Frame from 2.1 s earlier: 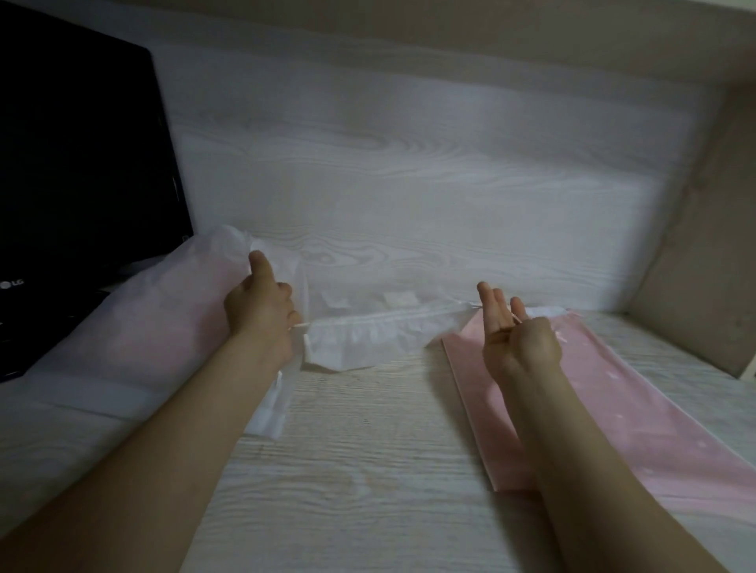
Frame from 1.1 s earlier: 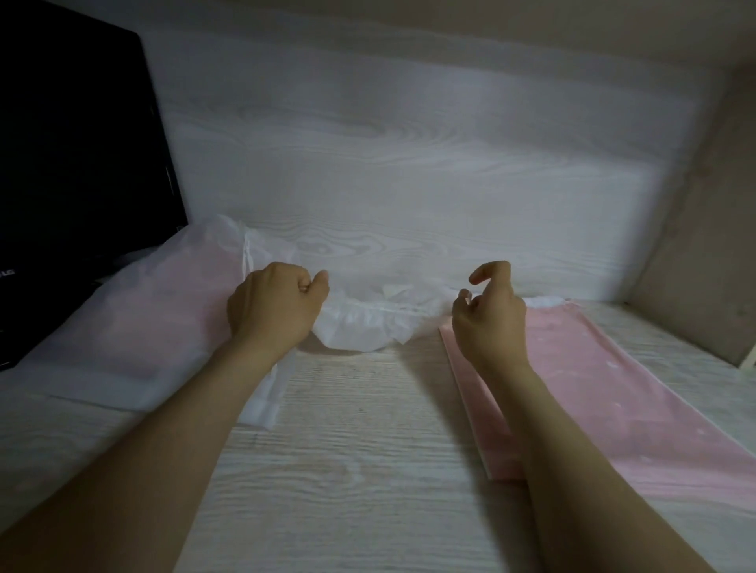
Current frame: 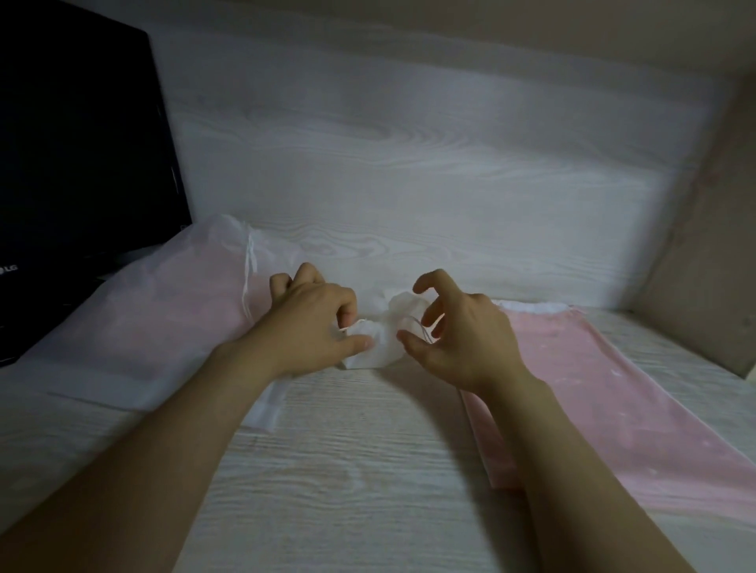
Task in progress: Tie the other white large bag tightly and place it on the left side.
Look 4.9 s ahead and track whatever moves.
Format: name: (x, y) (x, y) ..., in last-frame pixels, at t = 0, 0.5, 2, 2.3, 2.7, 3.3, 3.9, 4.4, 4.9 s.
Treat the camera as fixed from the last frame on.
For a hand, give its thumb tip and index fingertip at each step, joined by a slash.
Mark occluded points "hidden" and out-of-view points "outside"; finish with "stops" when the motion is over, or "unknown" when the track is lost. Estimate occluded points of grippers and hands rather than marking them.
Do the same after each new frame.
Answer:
translucent white drawstring bag: (385, 321) (386, 325) (391, 322) (393, 321) (393, 324) (387, 324) (380, 326) (398, 338) (383, 356)
left hand: (376, 339)/(343, 329) (378, 350)/(357, 335) (369, 305)/(339, 328) (356, 310)/(331, 330) (357, 310)/(343, 322) (363, 295)/(376, 296) (390, 337)/(410, 267) (392, 336)/(397, 313) (412, 335)/(422, 341)
right hand: (402, 331)/(417, 288) (412, 316)/(398, 303) (413, 330)/(432, 352) (428, 323)/(450, 342) (420, 310)/(430, 332) (383, 324)/(399, 354) (385, 308)/(383, 328) (435, 298)/(431, 310) (443, 296)/(428, 271)

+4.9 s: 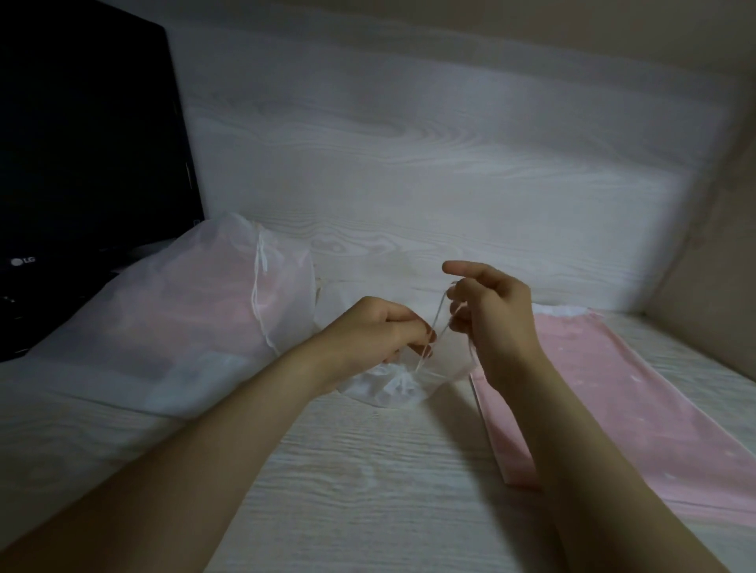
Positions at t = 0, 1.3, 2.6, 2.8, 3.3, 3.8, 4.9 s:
translucent white drawstring bag: (396, 354) (382, 352) (400, 329) (394, 324) (381, 325) (398, 318) (395, 333)
left hand: (426, 334)/(436, 340) (401, 325)/(403, 339) (402, 313)/(405, 319) (387, 299)/(368, 316) (359, 234)/(345, 251) (402, 333)/(390, 307) (387, 352)/(387, 327)
right hand: (457, 295)/(443, 269) (390, 325)/(396, 296) (409, 302)/(400, 313) (409, 297)/(405, 310) (409, 305)/(397, 319) (415, 309)/(407, 318) (404, 325)/(428, 359)

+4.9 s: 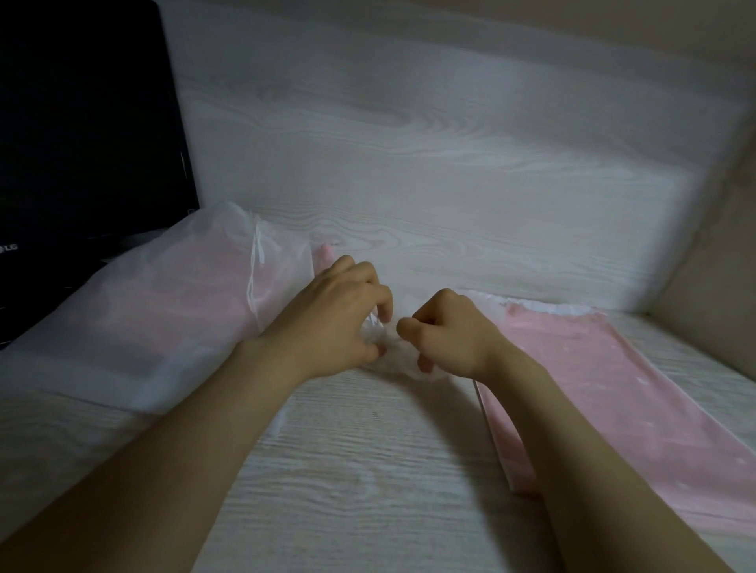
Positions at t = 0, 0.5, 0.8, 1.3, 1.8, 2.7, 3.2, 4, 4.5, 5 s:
translucent white drawstring bag: (397, 331) (400, 324) (397, 324) (403, 317) (404, 320) (408, 342) (406, 343) (419, 333) (408, 345) (407, 341)
left hand: (388, 350)/(388, 324) (393, 321)/(360, 321) (358, 331)/(359, 336) (378, 286)/(376, 309) (369, 268)/(359, 299) (382, 298)/(391, 309) (391, 305)/(401, 322) (407, 322)/(408, 342) (401, 307)/(405, 330) (387, 328)/(390, 323)
right hand: (406, 323)/(432, 359) (420, 311)/(418, 338) (425, 307)/(418, 333) (416, 286)/(440, 313) (427, 302)/(448, 318) (395, 291)/(395, 301) (414, 294)/(411, 304) (442, 283)/(427, 271) (396, 325)/(391, 300) (402, 317)/(389, 317)

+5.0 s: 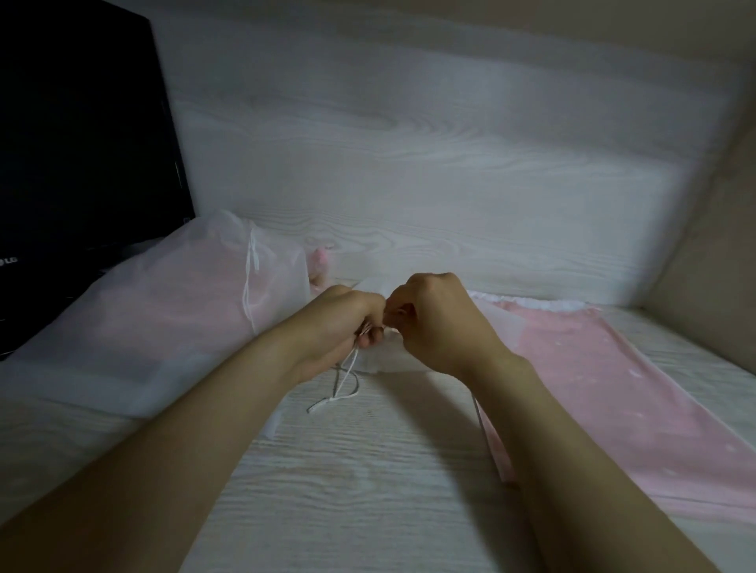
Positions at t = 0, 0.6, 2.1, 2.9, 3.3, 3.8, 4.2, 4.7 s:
translucent white drawstring bag: (399, 340) (402, 333) (401, 327) (400, 327) (403, 325) stops
left hand: (379, 328)/(382, 323) (372, 303)/(390, 294) (326, 250)/(347, 257) (267, 251)/(293, 230) (319, 258)/(319, 231) (282, 259)/(299, 241) (375, 292)/(378, 282) (380, 290)/(373, 294)
right hand: (394, 317)/(382, 318) (402, 309)/(388, 312) (409, 292)/(404, 304) (411, 293)/(408, 305) (416, 296)/(412, 308) (425, 295)/(433, 311) (417, 296)/(414, 309) (410, 292)/(407, 298)

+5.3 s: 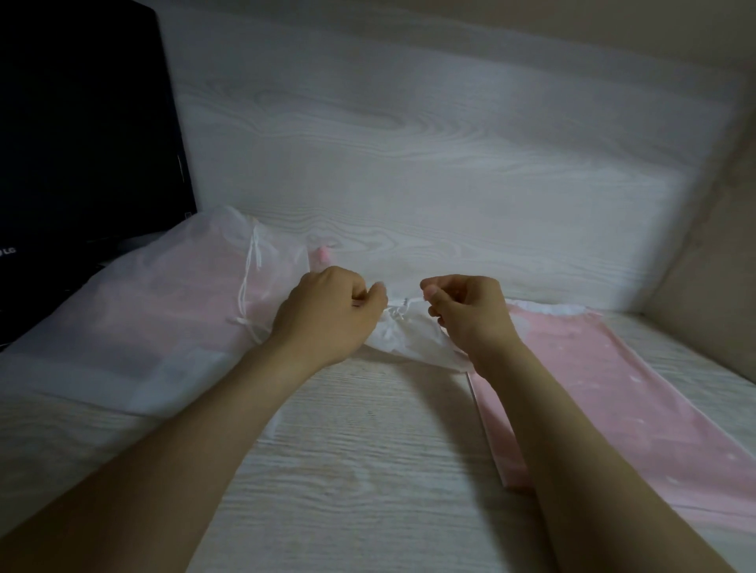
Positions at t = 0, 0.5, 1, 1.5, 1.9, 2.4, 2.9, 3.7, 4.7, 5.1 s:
left hand: (376, 284)/(346, 321) (387, 282)/(330, 312) (322, 275)/(331, 279) (352, 283)/(364, 290) (341, 258)/(327, 310) (404, 291)/(405, 300) (403, 332)/(400, 339) (381, 318)/(363, 323) (358, 300)/(359, 294) (325, 297)/(324, 267)
right hand: (434, 289)/(426, 291) (447, 300)/(445, 310) (452, 297)/(460, 305) (471, 297)/(470, 315) (473, 308)/(481, 301) (444, 255)/(433, 282) (454, 280)/(433, 303) (477, 286)/(465, 286) (496, 284)/(491, 289) (501, 274)/(473, 289)

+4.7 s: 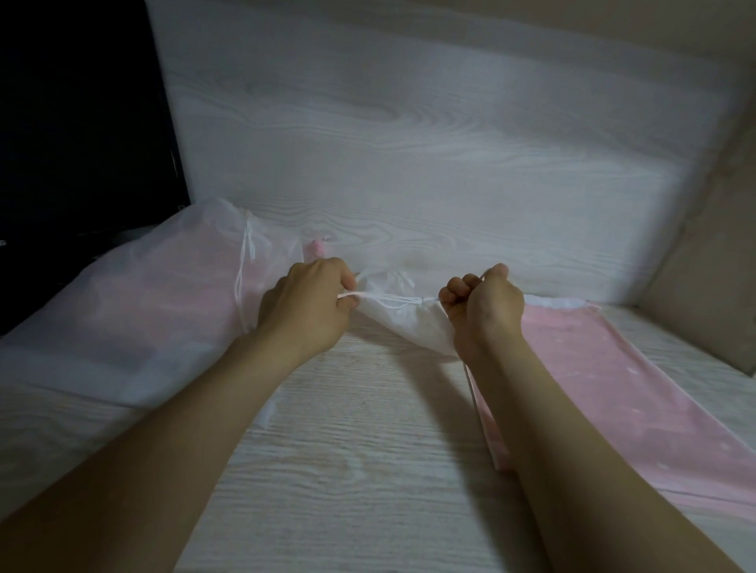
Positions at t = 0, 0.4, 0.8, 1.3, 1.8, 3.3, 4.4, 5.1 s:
translucent white drawstring bag: (411, 312) (411, 307) (413, 304) (414, 308) (415, 311) (425, 319) (380, 321) (425, 258)
left hand: (352, 292)/(353, 286) (319, 289)/(318, 259) (325, 290)/(318, 262) (326, 281)/(316, 262) (318, 287)/(310, 265) (413, 330)/(406, 335) (371, 328)/(383, 317) (417, 190)/(394, 166)
right hand: (490, 276)/(485, 281) (495, 266)/(467, 281) (482, 257)/(464, 277) (483, 246)/(451, 269) (465, 271)/(488, 264) (463, 279)/(485, 265) (365, 335)/(383, 278) (487, 115)/(570, 4)

